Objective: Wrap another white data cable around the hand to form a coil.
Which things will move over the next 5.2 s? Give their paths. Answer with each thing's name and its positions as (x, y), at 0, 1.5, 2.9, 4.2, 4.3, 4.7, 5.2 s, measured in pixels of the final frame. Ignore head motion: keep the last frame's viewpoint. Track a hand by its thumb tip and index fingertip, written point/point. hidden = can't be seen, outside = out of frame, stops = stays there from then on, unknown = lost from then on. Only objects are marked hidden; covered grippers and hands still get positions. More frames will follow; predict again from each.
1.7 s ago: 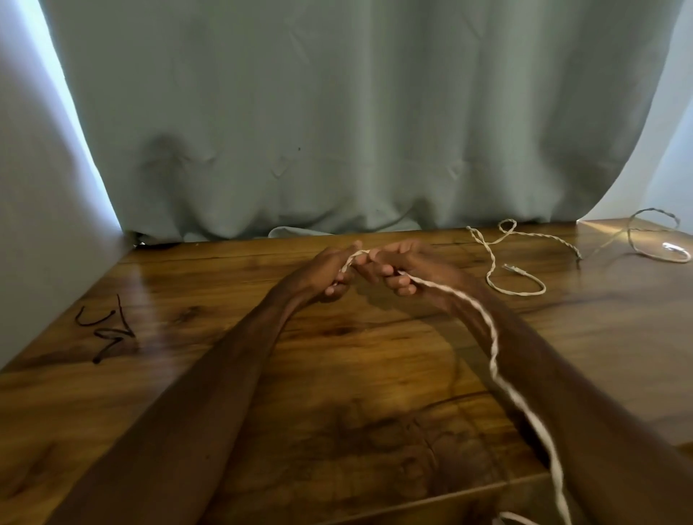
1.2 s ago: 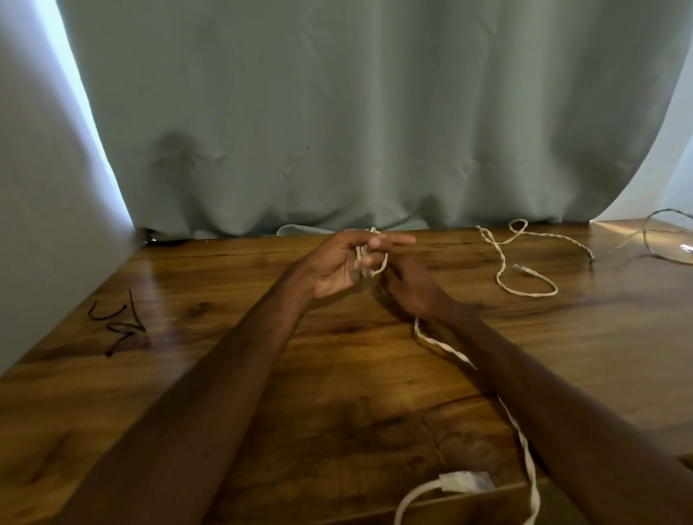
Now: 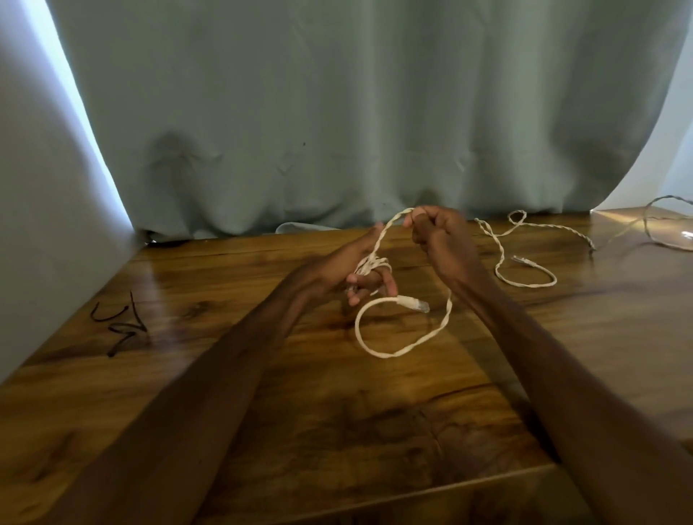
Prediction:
white twisted data cable: (379, 251) (361, 262) (380, 230) (328, 232) (331, 238) (357, 262) (375, 239)
left hand: (386, 227)/(394, 296) (375, 235)/(364, 290) (372, 198)/(347, 223) (337, 228)/(342, 249) (343, 233)/(338, 263) (376, 222)/(356, 277) (371, 204)/(349, 242)
right hand: (420, 214)/(405, 227) (387, 248)/(377, 238) (358, 279)/(355, 289) (355, 277)/(346, 279) (365, 268)/(350, 269) (392, 225)/(379, 233) (380, 246)/(360, 254)

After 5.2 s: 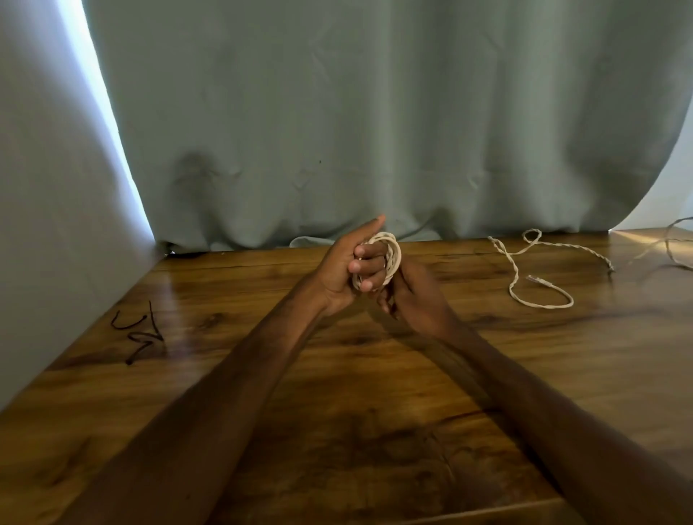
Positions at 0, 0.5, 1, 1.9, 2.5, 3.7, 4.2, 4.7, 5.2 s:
white twisted data cable: (388, 257) (357, 272) (351, 268) (378, 272) (373, 262) (378, 260) (365, 257) (376, 266) (388, 271)
left hand: (384, 222)/(362, 259) (359, 226)/(352, 249) (344, 221)/(345, 246) (376, 229)/(364, 262) (367, 224)/(364, 269) (369, 221)/(370, 260) (355, 220)/(358, 251) (372, 231)/(376, 266) (391, 237)/(401, 274)
right hand: (392, 263)/(372, 271) (376, 282)/(373, 299) (367, 287)/(361, 283) (367, 314)/(368, 256) (372, 305)/(374, 248) (371, 286)/(375, 248) (374, 276)/(376, 262) (374, 272)/(379, 274) (390, 258)/(387, 265)

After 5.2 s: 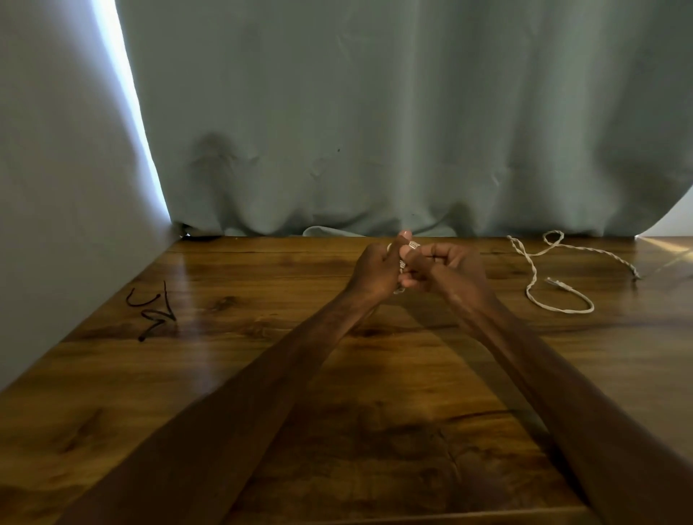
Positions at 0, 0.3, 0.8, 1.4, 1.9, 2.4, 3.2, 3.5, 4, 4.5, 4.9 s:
white twisted data cable: (403, 264) (407, 274) (403, 275) (397, 268) (396, 271) (403, 279) (438, 251) (432, 251) (429, 261) (417, 258) (396, 268)
left hand: (408, 230)/(415, 268) (408, 236)/(430, 271) (418, 278)/(429, 277) (392, 256)/(396, 266) (387, 248)/(390, 264) (405, 252)/(412, 277) (434, 248)/(439, 269) (424, 251)/(430, 269) (425, 246)/(440, 262) (405, 227)/(413, 260) (381, 236)/(399, 259)
right hand: (406, 250)/(402, 258) (414, 256)/(413, 263) (416, 261)/(417, 266) (410, 271)/(397, 263) (399, 277)/(393, 274) (407, 271)/(395, 267) (448, 258)/(444, 261) (432, 253)/(439, 261) (440, 255)/(429, 265) (415, 252)/(398, 256) (395, 257)/(375, 257)

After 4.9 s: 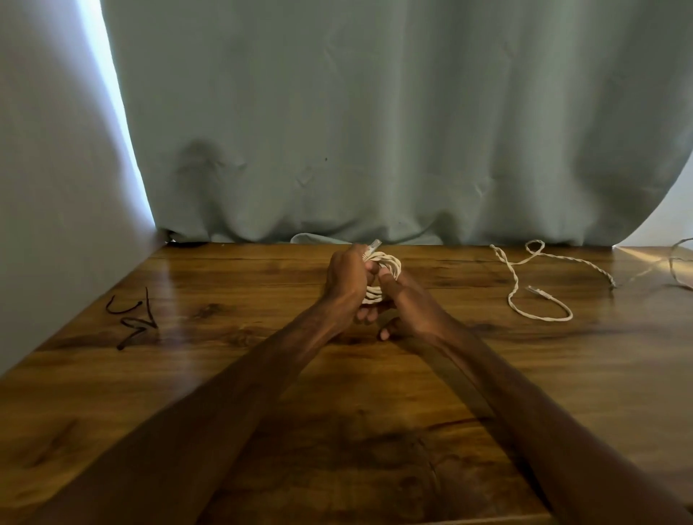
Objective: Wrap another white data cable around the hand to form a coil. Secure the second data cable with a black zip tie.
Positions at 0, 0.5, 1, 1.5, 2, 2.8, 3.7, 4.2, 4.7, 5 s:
white twisted data cable: (380, 276) (345, 268) (251, 262) (123, 250) (116, 265) (281, 259) (303, 288) (303, 283) (310, 285) (303, 281)
long black zip tie: (139, 320) (139, 320) (139, 320) (139, 320) (129, 326) (294, 275) (325, 285) (308, 303) (302, 304) (317, 310)
left hand: (366, 244)/(383, 268) (324, 237)/(329, 254) (227, 238)/(234, 253) (73, 219)/(113, 244) (73, 244)/(108, 266) (257, 231)/(274, 253) (281, 246)/(299, 280) (284, 249)/(297, 279) (282, 250)/(294, 277) (277, 244)/(295, 278)
right hand: (379, 265)/(360, 265) (352, 284)/(349, 282) (263, 305)/(250, 308) (151, 308)/(145, 311) (130, 326)/(127, 335) (306, 269)/(302, 258) (319, 272)/(312, 270) (298, 290)/(302, 276) (290, 288)/(292, 268) (315, 271)/(311, 269)

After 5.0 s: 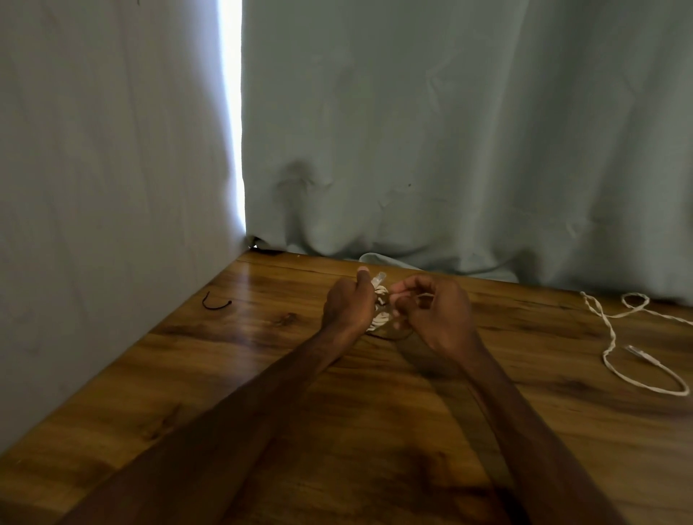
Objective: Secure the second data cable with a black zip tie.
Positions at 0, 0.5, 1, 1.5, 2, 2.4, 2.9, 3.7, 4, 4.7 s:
white twisted data cable: (380, 304) (382, 295) (393, 288) (390, 291) (405, 300) (393, 281) (390, 280) (393, 276) (393, 284) (392, 290)
long black zip tie: (394, 336) (408, 305) (399, 312) (396, 314) (394, 315) (392, 316) hidden hidden hidden (377, 343)
left hand: (360, 264)/(371, 300) (362, 261)/(372, 299) (371, 263)/(373, 288) (375, 266)/(374, 283) (401, 278)/(404, 261) (388, 260)/(392, 249) (381, 260)/(391, 258) (380, 257)/(384, 262) (383, 261)/(382, 267) (392, 270)/(387, 274)
right hand: (398, 297)/(394, 294) (380, 309)/(382, 314) (390, 308)/(382, 323) (377, 316)/(375, 310) (390, 296)/(381, 301) (379, 310)/(372, 307) (375, 304)/(367, 303) (387, 289)/(378, 285) (383, 302)/(379, 288) (386, 309)/(381, 298)

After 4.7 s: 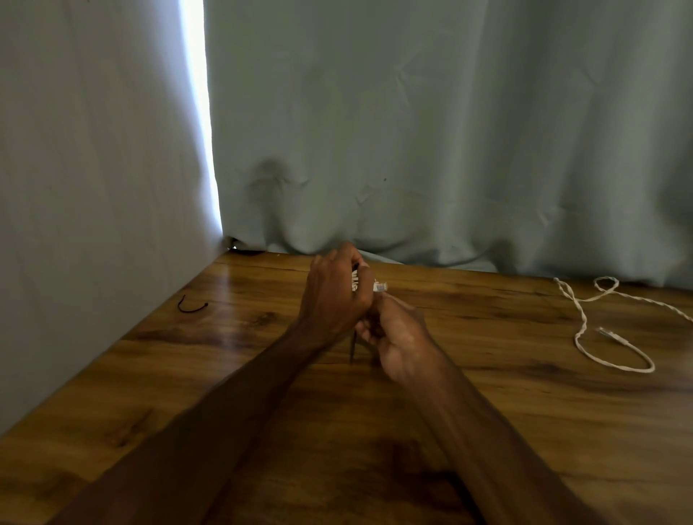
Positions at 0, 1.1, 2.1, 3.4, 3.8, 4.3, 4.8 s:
white twisted data cable: (366, 284) (366, 281) (343, 268) (357, 285) (350, 293) (375, 320) (385, 328)
long black zip tie: (354, 338) (342, 335) (364, 287) (374, 281) (376, 286) (377, 291) (410, 287)
left hand: (365, 264)/(361, 268) (360, 260)/(356, 270) (331, 248)/(326, 259) (336, 260)/(337, 273) (335, 260)/(331, 276) (372, 278)/(376, 288) (382, 286)/(376, 302)
right hand: (361, 303)/(356, 293) (360, 296)/(354, 294) (376, 286)/(372, 306) (352, 282)/(365, 260) (337, 320)/(343, 339) (382, 273)/(376, 272) (390, 287)/(389, 290)

